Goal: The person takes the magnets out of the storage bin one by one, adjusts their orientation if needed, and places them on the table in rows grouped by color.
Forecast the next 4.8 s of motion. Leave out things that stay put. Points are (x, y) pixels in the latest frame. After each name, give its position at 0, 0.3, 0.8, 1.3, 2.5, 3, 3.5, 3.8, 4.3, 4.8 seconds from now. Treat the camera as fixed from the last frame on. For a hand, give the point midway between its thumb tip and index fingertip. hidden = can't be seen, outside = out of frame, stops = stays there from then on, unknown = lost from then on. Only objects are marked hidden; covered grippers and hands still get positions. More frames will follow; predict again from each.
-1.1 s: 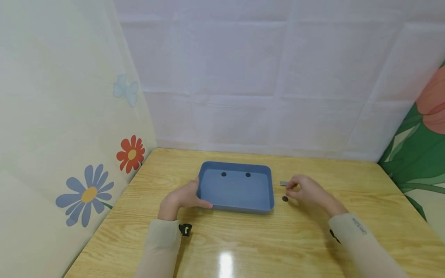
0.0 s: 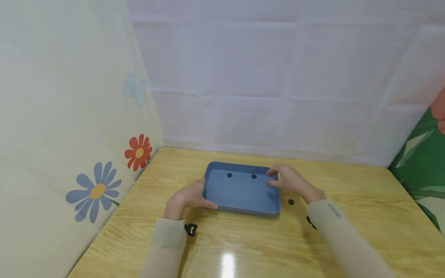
round black magnet: (254, 176) (254, 176) (254, 176) (254, 178) (253, 184) (253, 181) (257, 180) (268, 181) (299, 185) (313, 189)
right hand: (259, 180) (250, 178) (245, 180) (244, 181) (245, 186) (245, 183) (250, 181) (260, 182) (291, 186) (304, 191)

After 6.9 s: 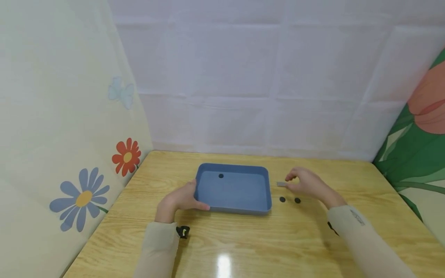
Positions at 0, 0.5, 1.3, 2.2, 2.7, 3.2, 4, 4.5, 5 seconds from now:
round black magnet: (221, 175) (221, 175) (221, 175) (221, 175) (221, 176) (220, 180) (226, 173) (239, 169) (263, 175)
right hand: (278, 184) (255, 177) (226, 174) (213, 176) (214, 179) (212, 183) (218, 176) (231, 173) (255, 178)

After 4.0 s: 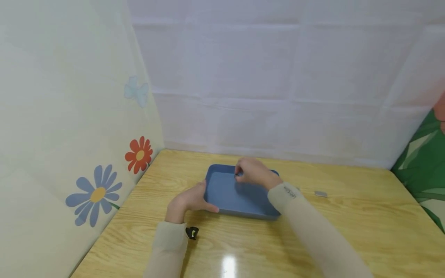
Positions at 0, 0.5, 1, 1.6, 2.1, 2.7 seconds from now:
round black magnet: (237, 175) (250, 172) (275, 179) (309, 188) (336, 197) (334, 203)
right hand: (228, 178) (242, 176) (266, 181) (300, 190) (326, 199) (324, 205)

